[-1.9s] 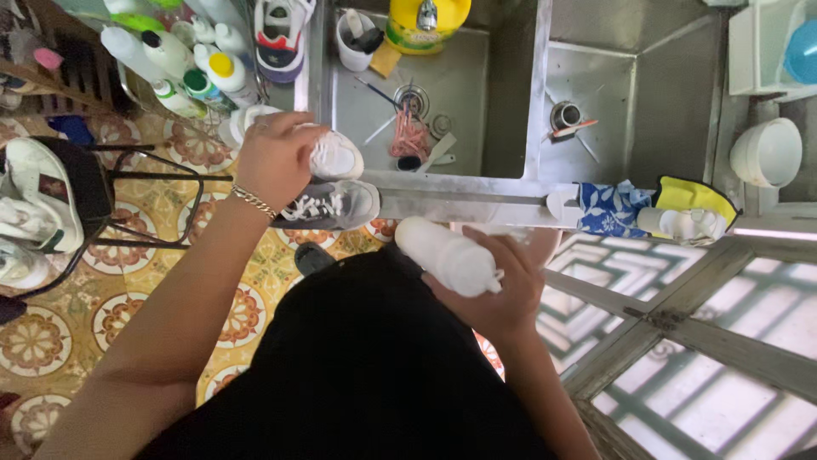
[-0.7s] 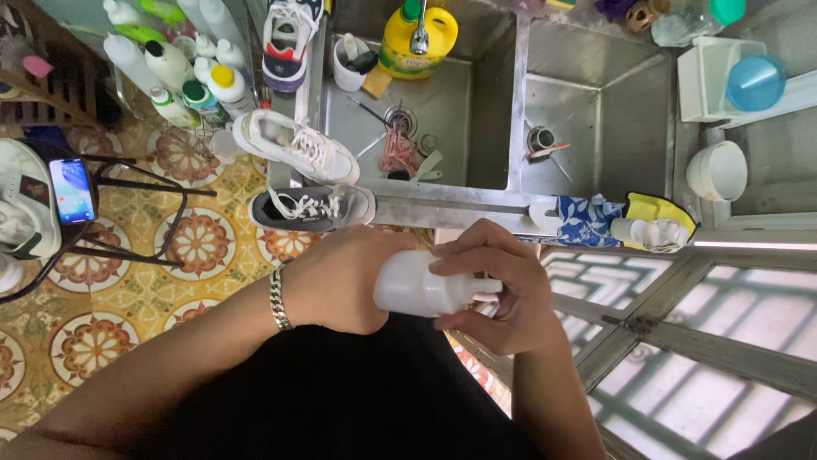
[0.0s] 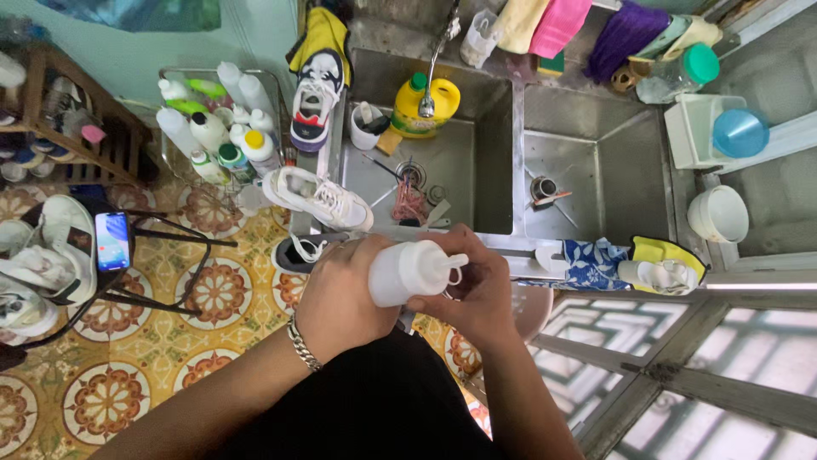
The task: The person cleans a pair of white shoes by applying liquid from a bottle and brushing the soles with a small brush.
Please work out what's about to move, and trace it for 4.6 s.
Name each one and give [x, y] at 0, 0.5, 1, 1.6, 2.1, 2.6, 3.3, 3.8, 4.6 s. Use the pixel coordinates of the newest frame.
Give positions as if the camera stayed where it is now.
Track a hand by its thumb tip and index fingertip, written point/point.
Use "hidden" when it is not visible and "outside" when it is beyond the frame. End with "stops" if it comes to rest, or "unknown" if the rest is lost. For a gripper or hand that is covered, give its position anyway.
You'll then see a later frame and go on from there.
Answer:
translucent white squeeze bottle: [408, 272] [408, 258] [392, 316] [410, 321] [421, 346] [519, 289] [515, 245] [493, 249] [484, 265]
small white nozzle cap with loop: [457, 263] [450, 227] hidden hidden hidden [511, 285] [497, 235] [451, 176] [446, 214]
left hand: [402, 291]/[396, 242] [407, 307]/[351, 207] [404, 350]/[429, 204] [391, 353]/[420, 302] [398, 349]/[389, 328] [516, 295]/[501, 283] [518, 254]/[477, 244] [443, 201]/[444, 211] [443, 232]/[466, 241]
right hand: [406, 307]/[429, 231] [368, 284]/[392, 245] [397, 356]/[384, 292] [403, 367]/[386, 311] [425, 377]/[412, 331] [517, 315]/[500, 274] [521, 269]/[505, 238] [490, 271]/[479, 231] [473, 283]/[474, 248]

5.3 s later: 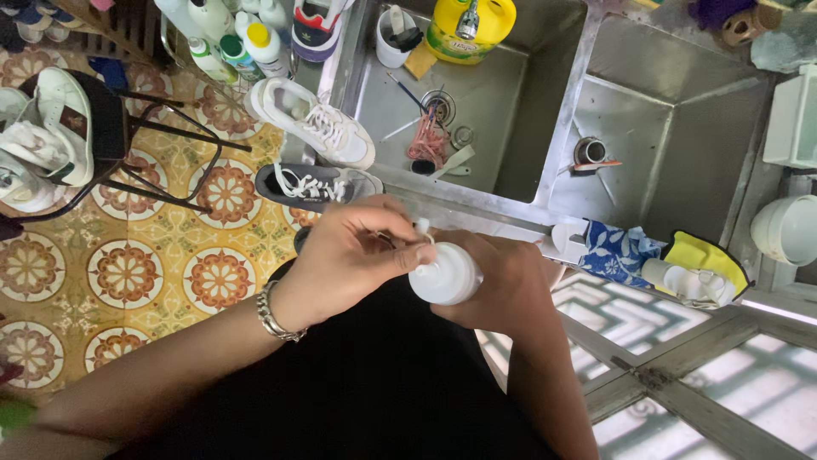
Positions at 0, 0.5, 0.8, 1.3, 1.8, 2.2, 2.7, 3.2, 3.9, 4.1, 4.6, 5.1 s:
translucent white squeeze bottle: [447, 273] [458, 273] [496, 266] [470, 284] [520, 279] [558, 299] [566, 292] [570, 285] [487, 236] [488, 240] [491, 232] [403, 218]
small white nozzle cap with loop: [423, 227] [446, 241] [494, 236] [507, 209] [518, 189] [544, 191] [569, 193] hidden hidden hidden hidden hidden
white sneaker with cream sole: [313, 123] [313, 123] [313, 123] [313, 123] [313, 123] [313, 123] [313, 123] [310, 127] [313, 102] [329, 142] [342, 173] [332, 148]
left hand: [426, 258]/[425, 247] [368, 193]/[366, 198] [305, 117]/[313, 109] [442, 251]/[479, 253] [512, 198]/[508, 192] [565, 204]/[561, 204] [564, 194]/[557, 188] [333, 119]/[342, 99] [255, 103]/[261, 101] [250, 142]/[293, 137] [258, 194]/[305, 188] [219, 193]/[271, 180]
right hand: [434, 294]/[439, 239] [443, 279]/[458, 242] [464, 272]/[496, 233] [460, 297]/[469, 255] [511, 297]/[526, 264] [546, 312]/[565, 284] [551, 300]/[569, 277] [543, 279]/[567, 269] [462, 234]/[491, 214] [461, 238]/[499, 219] [459, 229]/[508, 219] [394, 191]/[362, 169]

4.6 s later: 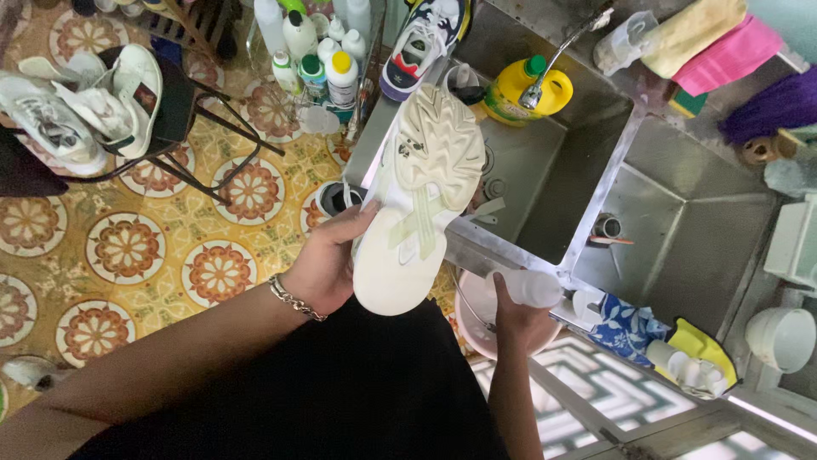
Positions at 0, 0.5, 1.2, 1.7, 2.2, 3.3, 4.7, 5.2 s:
translucent white squeeze bottle: [527, 286] [606, 272] [441, 34] hidden hidden hidden hidden hidden
white sneaker with cream sole: [416, 199] [428, 180] [321, 111] [284, 92] [273, 86] [253, 83] stops
left hand: [370, 204]/[403, 208] [362, 198]/[400, 197] [203, 155]/[280, 145] [141, 136]/[227, 109] [159, 133]/[229, 107] [135, 129]/[206, 113] [142, 121]/[212, 108] [141, 121]/[208, 95]
right hand: [497, 277]/[544, 278] [589, 245]/[589, 224] [328, 31]/outside unknown

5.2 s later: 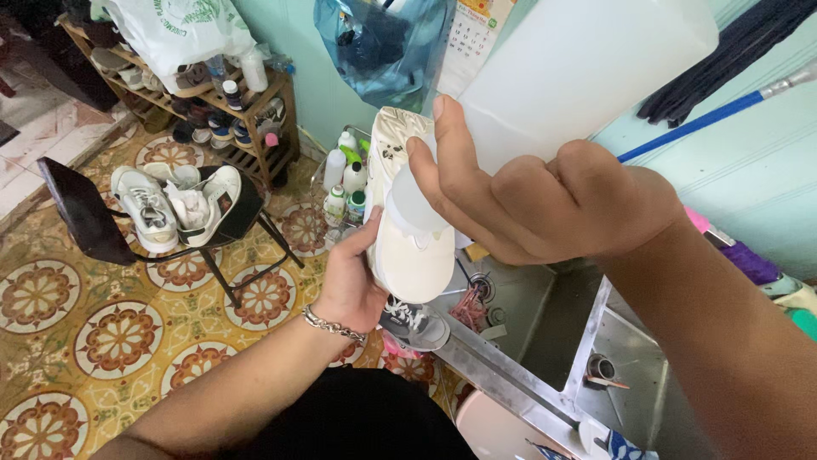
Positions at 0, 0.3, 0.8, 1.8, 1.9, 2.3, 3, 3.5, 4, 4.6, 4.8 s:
translucent white squeeze bottle: [549, 102] [550, 96] [539, 85] [525, 19] [533, 24] [555, 33] [563, 43] [567, 44] [557, 44] [538, 85] [472, 198]
white sneaker with cream sole: [406, 204] [407, 204] [407, 201] [394, 175] [395, 177] [405, 180] [409, 185] [408, 184] [405, 185] [401, 182] [362, 191]
small blue-handled brush: [709, 118] [708, 112] [709, 110] outside [752, 0] [788, 8] [806, 26] [808, 34] [793, 15] [746, 41] hidden
left hand: [376, 212]/[407, 206] [378, 210]/[410, 207] [380, 206]/[412, 202] [366, 182]/[396, 171] [364, 182]/[396, 170] [373, 185]/[405, 174] [376, 190]/[410, 181] [374, 191]/[408, 183] [371, 191]/[405, 181] [363, 194]/[397, 189] [349, 222]/[320, 186]
right hand: [443, 146]/[427, 113] [448, 152]/[436, 111] [433, 145]/[420, 105] [441, 81]/[431, 54] [452, 84]/[438, 61] [481, 68]/[470, 61] [486, 63]/[516, 85] [500, 61]/[488, 49] [502, 38]/[497, 40] [528, 98]/[506, 78] [481, 198]/[481, 161]

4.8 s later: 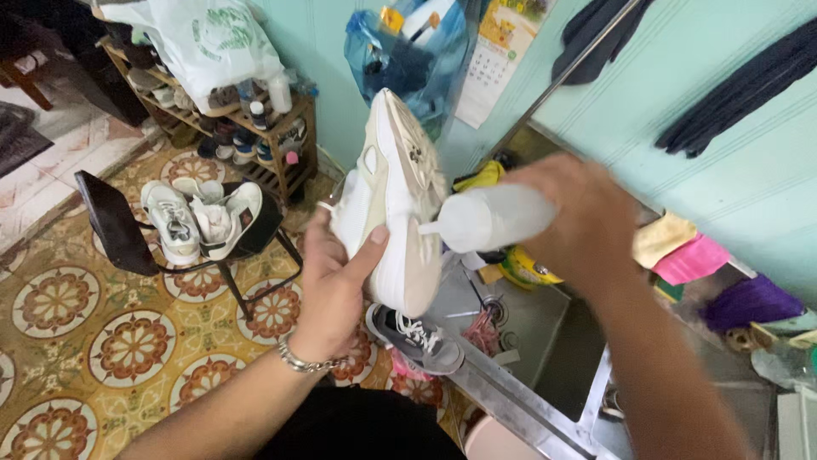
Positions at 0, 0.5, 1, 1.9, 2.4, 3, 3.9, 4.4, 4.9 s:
translucent white squeeze bottle: [498, 216] [446, 338] [438, 377] [463, 384] [463, 391] [501, 408] outside [732, 353] [711, 227]
white sneaker with cream sole: [393, 204] [373, 302] [386, 318] [406, 329] [408, 328] [430, 340] [562, 313] [538, 296] [524, 274]
left hand: [380, 232]/[353, 198] [359, 308]/[325, 280] [375, 392]/[386, 365] [375, 402]/[371, 382] [378, 384]/[366, 378] [399, 370]/[401, 361] [532, 332]/[548, 295] [490, 268]/[506, 271] [491, 249]/[500, 251]
right hand: [506, 216]/[509, 182] [423, 347]/[444, 315] [433, 371]/[445, 346] [457, 375]/[465, 360] [459, 376]/[473, 364] [473, 405]/[506, 393] outside [721, 337]/[726, 309] [648, 212]/[649, 189]

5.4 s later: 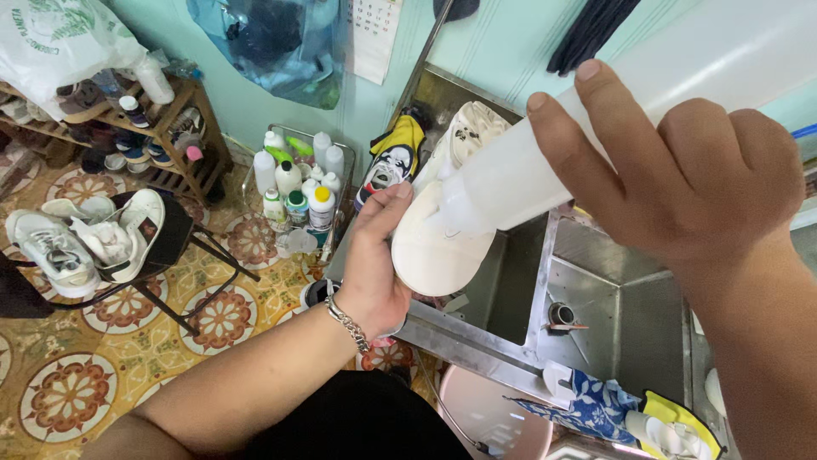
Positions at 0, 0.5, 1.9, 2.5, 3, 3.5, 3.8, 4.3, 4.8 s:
translucent white squeeze bottle: [619, 115] [629, 135] [646, 114] [661, 128] [673, 137] [655, 141] [652, 124] [669, 134] [610, 220]
white sneaker with cream sole: [449, 201] [442, 184] [431, 181] [435, 182] [439, 184] [448, 192] [457, 200] [455, 206] [445, 211]
small blue-handled brush: [804, 130] hidden outside hidden hidden outside outside outside [774, 249]
left hand: [400, 189]/[410, 189] [385, 181]/[395, 176] [385, 179]/[394, 172] [380, 185]/[388, 172] [381, 187]/[392, 179] [401, 194]/[405, 190] [406, 205]/[412, 198] [404, 212]/[406, 203] [388, 212]/[396, 207]
right hand: [546, 119]/[553, 86] [573, 136]/[571, 105] [559, 111]/[547, 97] [592, 123]/[593, 103] [601, 139]/[615, 112] [580, 137]/[578, 120] [600, 111]/[590, 100] [625, 111]/[616, 96] [593, 210]/[587, 191]

